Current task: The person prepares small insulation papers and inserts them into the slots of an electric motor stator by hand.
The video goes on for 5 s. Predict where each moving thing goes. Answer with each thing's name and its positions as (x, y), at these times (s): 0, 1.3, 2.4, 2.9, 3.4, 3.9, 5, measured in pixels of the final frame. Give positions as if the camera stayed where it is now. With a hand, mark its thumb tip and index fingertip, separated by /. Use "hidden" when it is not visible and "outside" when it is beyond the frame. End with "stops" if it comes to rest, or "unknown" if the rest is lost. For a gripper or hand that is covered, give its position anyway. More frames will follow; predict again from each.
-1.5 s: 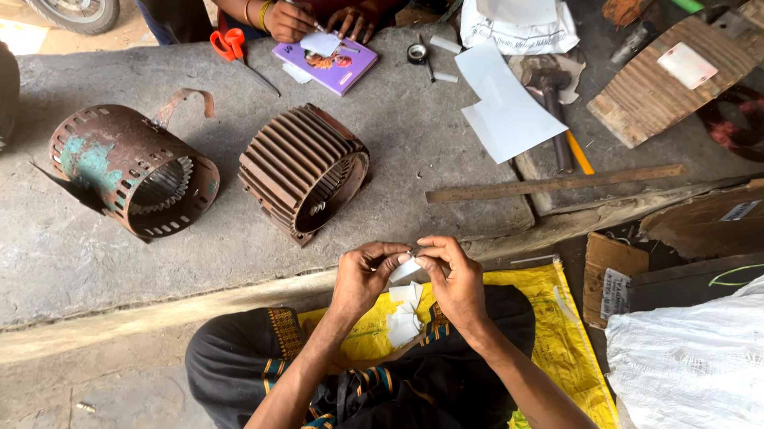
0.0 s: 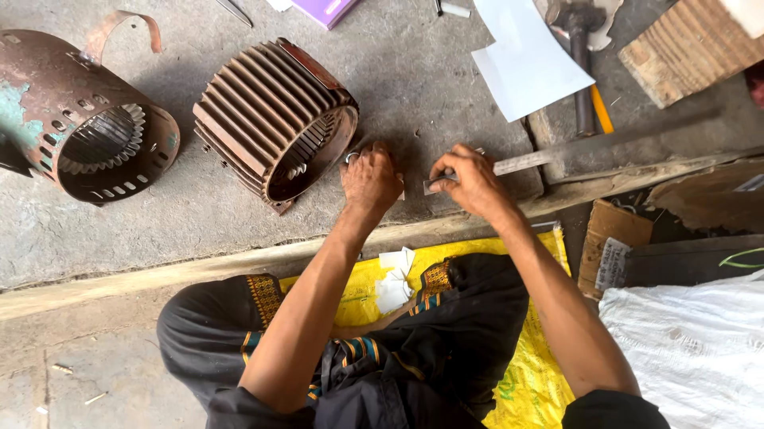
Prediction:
long steel ruler: (571, 149) (540, 166) (585, 200) (590, 177) (568, 158) (591, 176) (552, 157)
left hand: (399, 177)/(385, 156) (408, 182)/(384, 151) (407, 199)/(390, 173) (409, 201)/(390, 189) (410, 207)/(396, 193) (416, 228)/(404, 198) (412, 227)/(408, 196)
right hand: (430, 185)/(433, 176) (424, 194)/(405, 185) (439, 230)/(420, 228) (443, 205)/(433, 193) (430, 200)/(428, 191) (441, 194)/(428, 185) (412, 187)/(413, 180)

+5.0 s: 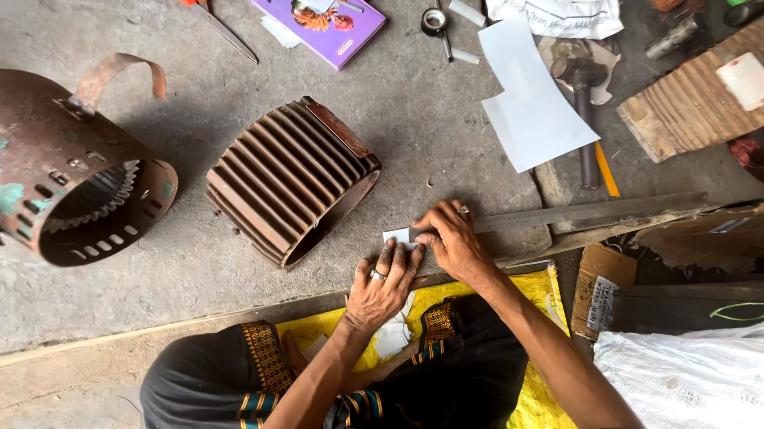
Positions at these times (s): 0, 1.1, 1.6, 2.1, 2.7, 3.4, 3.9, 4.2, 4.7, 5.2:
long steel ruler: (561, 214) (545, 225) (547, 221) (576, 236) (564, 229) (571, 224) (554, 226) (560, 228) (553, 228) (566, 241)
small creased insulation paper: (398, 238) (403, 240) (404, 236) (402, 262) (399, 243) (406, 243) (397, 240) (413, 241) (412, 239) (413, 247)
left hand: (420, 276)/(418, 247) (421, 280)/(419, 250) (417, 273)/(419, 248) (409, 275)/(417, 262) (417, 282)/(420, 251) (420, 283)/(422, 253) (409, 273)/(398, 246) (409, 275)/(407, 240) (412, 278)/(405, 236) (426, 292)/(405, 239)
right hand: (419, 233)/(420, 225) (450, 227)/(423, 211) (430, 238)/(432, 232) (421, 237)/(420, 230) (421, 239)/(427, 231) (422, 231)/(429, 226) (423, 237)/(427, 229) (427, 245)/(428, 244) (432, 238)/(430, 242) (430, 247)/(434, 244)

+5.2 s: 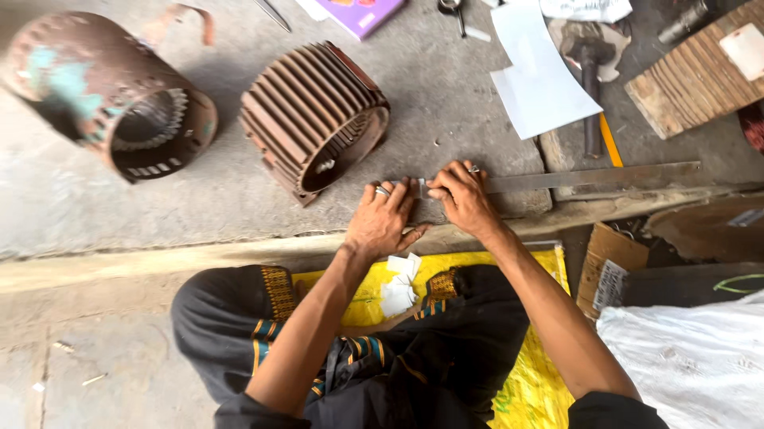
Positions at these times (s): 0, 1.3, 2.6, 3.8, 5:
long steel ruler: (553, 180) (521, 165) stops
small creased insulation paper: (417, 188) (404, 308) (413, 334) (412, 333) (381, 311)
left hand: (425, 229)/(410, 181) (400, 330)/(394, 301) (394, 353)/(398, 299) (408, 360)/(397, 305) (376, 318)/(375, 307)
right hand: (433, 192)/(437, 192) (419, 309)/(420, 302) (416, 364)/(432, 350) (416, 347)/(416, 327) (388, 314)/(393, 308)

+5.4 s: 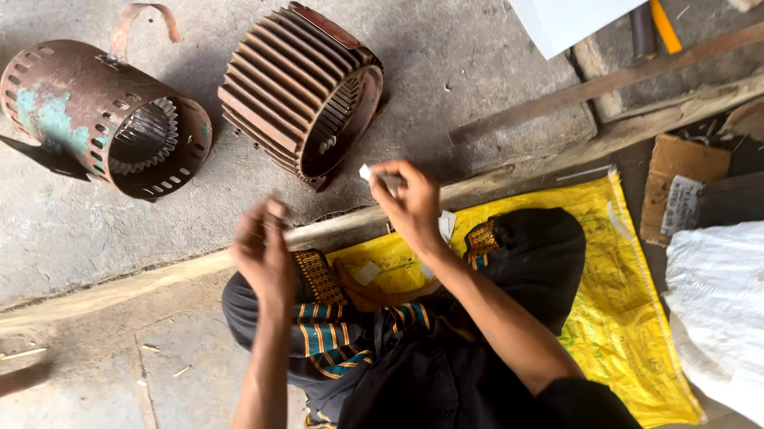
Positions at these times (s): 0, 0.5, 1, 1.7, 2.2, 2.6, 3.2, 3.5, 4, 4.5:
finned motor stator: (301, 94) (301, 94) (299, 98) (301, 100) (303, 101) (302, 98) (299, 110) (301, 110) (299, 111) (289, 110)
small creased insulation paper: (366, 173) (357, 141) (353, 149) (351, 139) (353, 142) (347, 141) (341, 142) stops
left hand: (273, 209)/(276, 199) (252, 155)/(251, 152) (259, 163)/(257, 162) (260, 164)/(258, 163) (260, 162)/(255, 158) (259, 161)/(254, 159) (208, 126)/(229, 118) (212, 117)/(249, 111) (225, 120)/(252, 117) (219, 116)/(246, 111)
right hand: (372, 182)/(372, 174) (350, 138)/(354, 130) (340, 135)/(349, 130) (338, 132)/(350, 118) (348, 147)/(360, 128) (345, 145)/(354, 128) (352, 138)/(356, 127) (350, 138)/(358, 135) (349, 129)/(355, 127) (344, 139)/(352, 125)

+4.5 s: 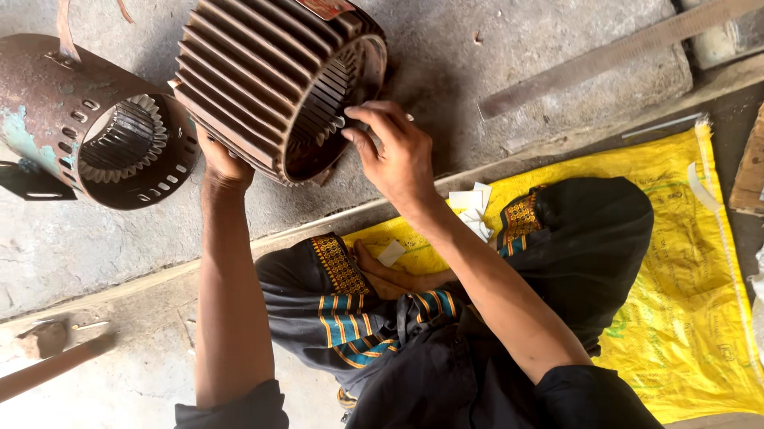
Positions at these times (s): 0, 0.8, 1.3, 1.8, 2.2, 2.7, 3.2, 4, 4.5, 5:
bunch of small insulation papers: (472, 211) (472, 211) (472, 211) (472, 211) (472, 211) (472, 211) (471, 217) (468, 218) (468, 218) (461, 232)
small flat insulation paper: (392, 253) (392, 253) (392, 253) (392, 253) (392, 253) (392, 253) (392, 253) (415, 244) (424, 240) (430, 235)
left hand: (199, 103)/(234, 87) (190, 90)/(236, 75) (193, 93)/(232, 77) (192, 91)/(234, 76) (192, 90)/(232, 75) (189, 175)/(207, 120) (381, 260)/(371, 248) (411, 240)/(406, 232) (416, 240)/(414, 229) (421, 237)/(422, 225)
right hand: (343, 129)/(350, 109) (348, 121)/(351, 122) (347, 122)/(350, 111) (354, 113)/(355, 113) (364, 135)/(373, 141) (469, 252)/(471, 248) (468, 242)/(470, 236) (474, 194)/(491, 179) (479, 195)/(481, 182) (468, 245)/(460, 207)

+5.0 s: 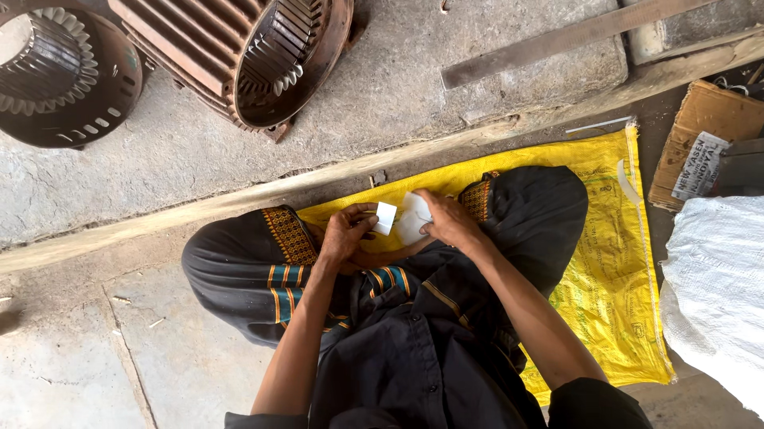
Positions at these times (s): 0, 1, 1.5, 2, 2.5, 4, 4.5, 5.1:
bunch of small insulation papers: (414, 218) (405, 230) (403, 229) (400, 228) (417, 205) (351, 42) (361, 44) (355, 39)
small flat insulation paper: (384, 218) (385, 219) hidden hidden hidden (338, 219) stops
left hand: (375, 220)/(377, 209) (375, 219)/(374, 212) (355, 221)/(351, 203) (360, 220)/(356, 206) (359, 220)/(356, 210) (368, 84)/(340, 17) (356, 80)/(362, 32) (363, 79)/(333, 14)
right hand: (420, 231)/(414, 192) (421, 208)/(417, 205) (424, 227)/(407, 208) (406, 237)/(409, 213) (420, 196)/(420, 194) (370, 61)/(369, 31) (382, 74)/(386, 19) (378, 70)/(374, 30)

